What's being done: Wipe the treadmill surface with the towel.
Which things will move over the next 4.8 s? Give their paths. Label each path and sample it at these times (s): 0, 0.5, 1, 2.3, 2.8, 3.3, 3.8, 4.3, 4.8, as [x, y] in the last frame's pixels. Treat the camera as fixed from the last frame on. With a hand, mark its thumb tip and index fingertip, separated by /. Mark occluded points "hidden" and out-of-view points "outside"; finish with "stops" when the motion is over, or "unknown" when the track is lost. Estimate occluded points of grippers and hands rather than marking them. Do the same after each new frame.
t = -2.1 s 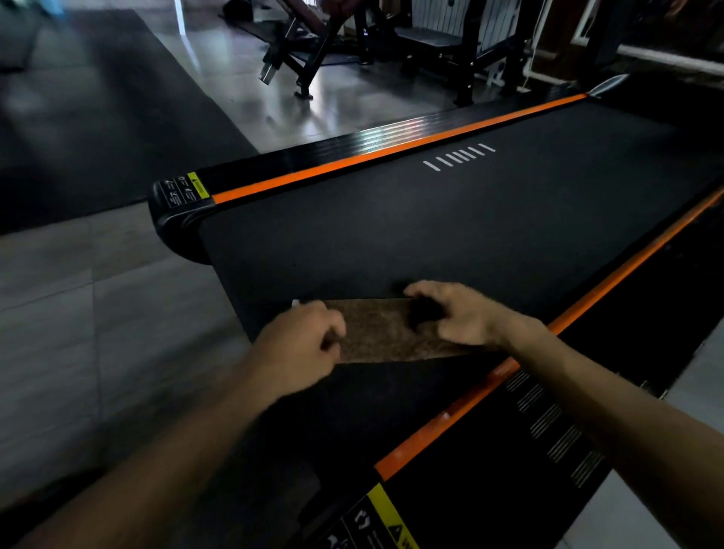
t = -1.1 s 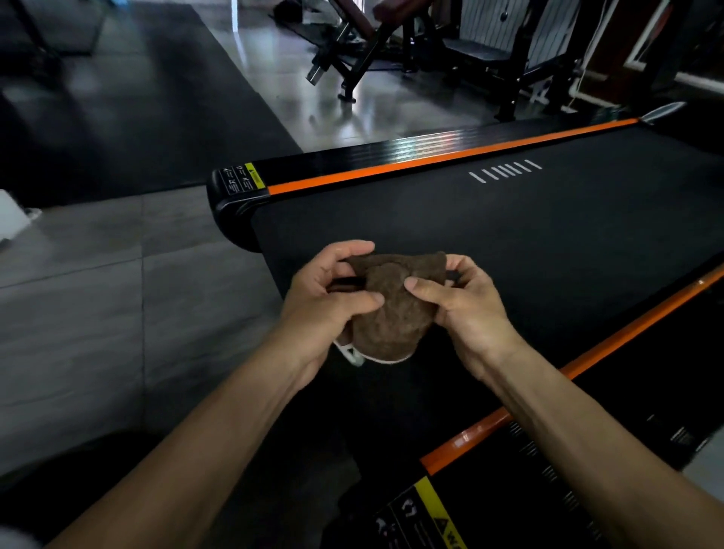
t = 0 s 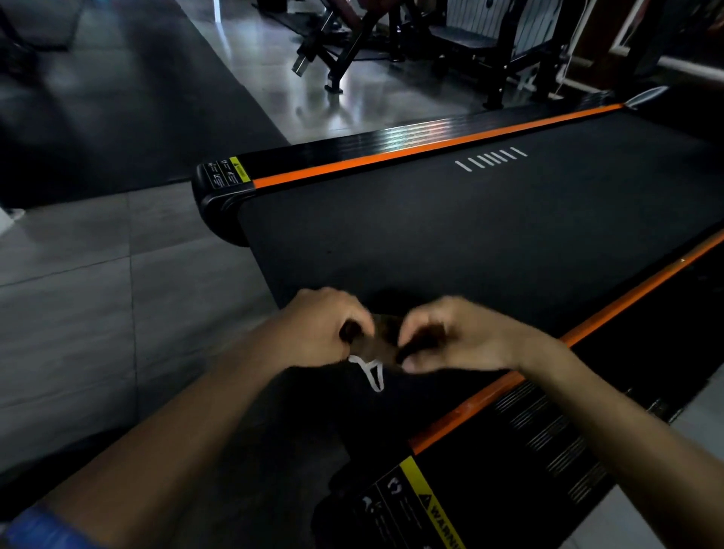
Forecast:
brown towel: [380, 342] [383, 317] [418, 281] [449, 259] [505, 251] [573, 201] [590, 197] [632, 205] [636, 173]
left hand: [351, 345]/[378, 334] [328, 327]/[343, 310] [387, 326]/[363, 267] [389, 333]/[369, 256] [423, 273]/[415, 250] [553, 233]/[528, 216] [555, 229]/[519, 227] [600, 202]/[585, 178] [667, 184]/[632, 171]
right hand: [406, 357]/[404, 345] [408, 322]/[398, 295] [411, 299]/[419, 266] [462, 257]/[453, 248] [508, 254]/[499, 245] [587, 204]/[577, 195] [598, 203]/[588, 192] [600, 213]/[585, 191] [647, 179]/[635, 164]

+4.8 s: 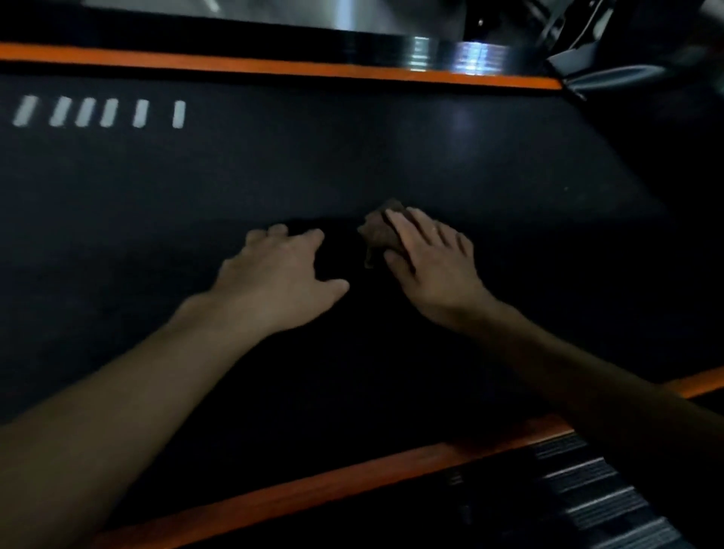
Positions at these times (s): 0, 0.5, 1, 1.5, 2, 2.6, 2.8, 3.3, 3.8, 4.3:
brown towel: [382, 230] [379, 229] [540, 243] [613, 233] [591, 158] [544, 109] [461, 107] [556, 106] [585, 108] [571, 113]
left hand: [355, 286]/[329, 226] [381, 312]/[359, 228] [474, 275]/[463, 214] [482, 233]/[475, 167] [483, 230]/[473, 164] [475, 231]/[479, 160] stops
right hand: [392, 252]/[397, 209] [376, 269]/[382, 216] [565, 219]/[561, 221] [606, 253]/[620, 222] [587, 173]/[600, 164] [549, 123]/[551, 114] [473, 132]/[454, 121] [549, 116]/[549, 107] [595, 120]/[583, 113] [590, 128]/[578, 111]

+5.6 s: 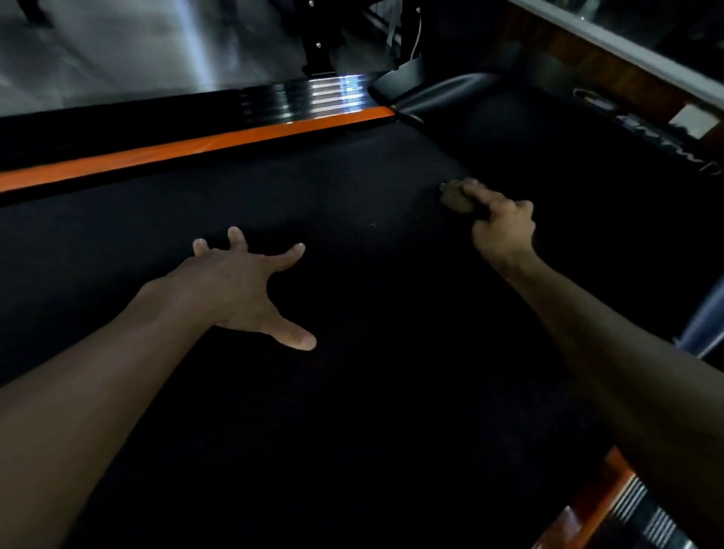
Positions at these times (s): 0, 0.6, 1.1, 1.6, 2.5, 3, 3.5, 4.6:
brown towel: [457, 197] [486, 209] [491, 251] [499, 311] [570, 330] [479, 313] [290, 426] [211, 286]
left hand: [312, 347]/[301, 242] [314, 345]/[302, 241] [314, 342]/[303, 243] [313, 348]/[295, 252] [291, 458]/[296, 360] [274, 453]/[254, 357] [187, 442]/[196, 357] [109, 472]/[149, 312]
right hand: [486, 226]/[470, 186] [514, 240]/[490, 207] unknown

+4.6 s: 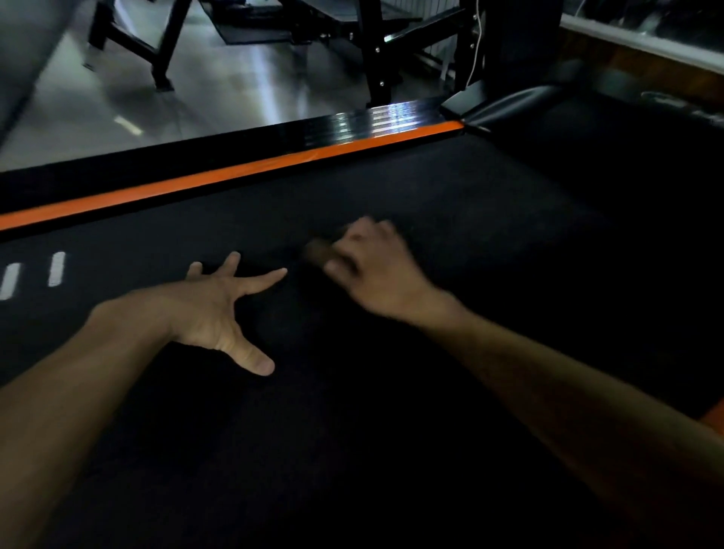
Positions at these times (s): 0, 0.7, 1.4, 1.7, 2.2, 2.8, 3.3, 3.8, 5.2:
brown towel: [326, 256] [315, 222] [301, 186] [368, 162] [363, 177] [342, 195] [293, 213] [306, 234] [435, 227]
left hand: [269, 377]/[284, 272] [268, 376]/[280, 267] [266, 374]/[282, 265] [265, 375]/[281, 267] [266, 375]/[281, 268] [266, 376]/[281, 270] [265, 375]/[280, 270] [267, 375]/[279, 272] [273, 369]/[258, 268]
right hand: [333, 264]/[341, 261] [353, 239]/[324, 222] [331, 196]/[298, 192] [375, 176]/[358, 167] [374, 178]/[377, 179] [340, 207]/[349, 186] [312, 223]/[289, 173] [302, 271]/[290, 240] [446, 238]/[434, 215]

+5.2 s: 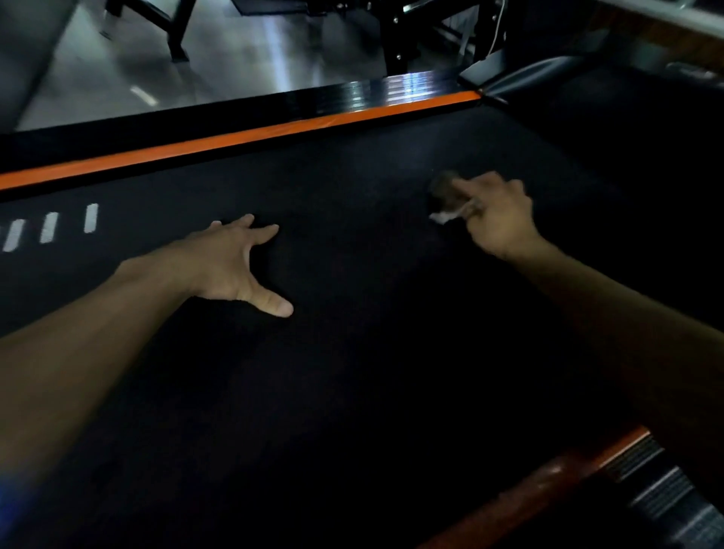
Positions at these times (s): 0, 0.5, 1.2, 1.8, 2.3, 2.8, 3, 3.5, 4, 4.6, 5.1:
brown towel: [449, 195] [382, 338] [494, 344] [394, 418] [203, 490] [360, 346] [242, 510] [256, 378] [357, 217] [331, 218] [245, 255]
left hand: [293, 315]/[278, 226] [280, 318]/[270, 267] [274, 352]/[274, 295] [239, 373]/[235, 304] [128, 371]/[138, 314] [105, 399]/[120, 327] [165, 406]/[181, 337] [161, 373]/[179, 330] [162, 342]/[157, 283] [152, 333]/[163, 282] [140, 301]/[152, 264]
right hand: [460, 206]/[448, 183] [435, 333]/[404, 304] [528, 352]/[489, 323] [445, 437]/[398, 407] [253, 520]/[224, 479] [365, 370]/[364, 330] [308, 534]/[240, 495] [289, 417]/[256, 386] [374, 225]/[365, 208] [347, 232]/[337, 212] [283, 253]/[263, 228]

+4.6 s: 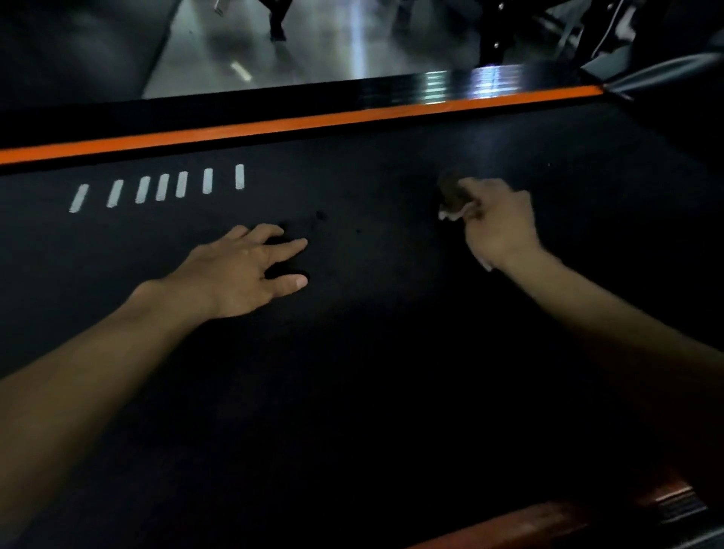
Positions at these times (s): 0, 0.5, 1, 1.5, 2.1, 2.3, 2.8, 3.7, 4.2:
brown towel: [455, 196] [373, 220] [280, 312] [284, 232] [285, 172] [298, 166] [268, 185] [345, 239] [257, 467]
left hand: [304, 275]/[308, 235] [291, 248]/[298, 218] [265, 225]/[268, 198] [259, 229]/[265, 196] [251, 229]/[254, 200] [251, 229]/[254, 201] [249, 230]/[246, 197] [235, 251]/[225, 218] [226, 297]/[223, 250]
right hand: [471, 210]/[458, 192] [411, 222]/[391, 198] [331, 328]/[290, 303] [318, 253]/[296, 233] [298, 194]/[287, 176] [337, 174]/[323, 153] [296, 196]/[272, 172] [403, 246]/[377, 216] [328, 453]/[261, 446]

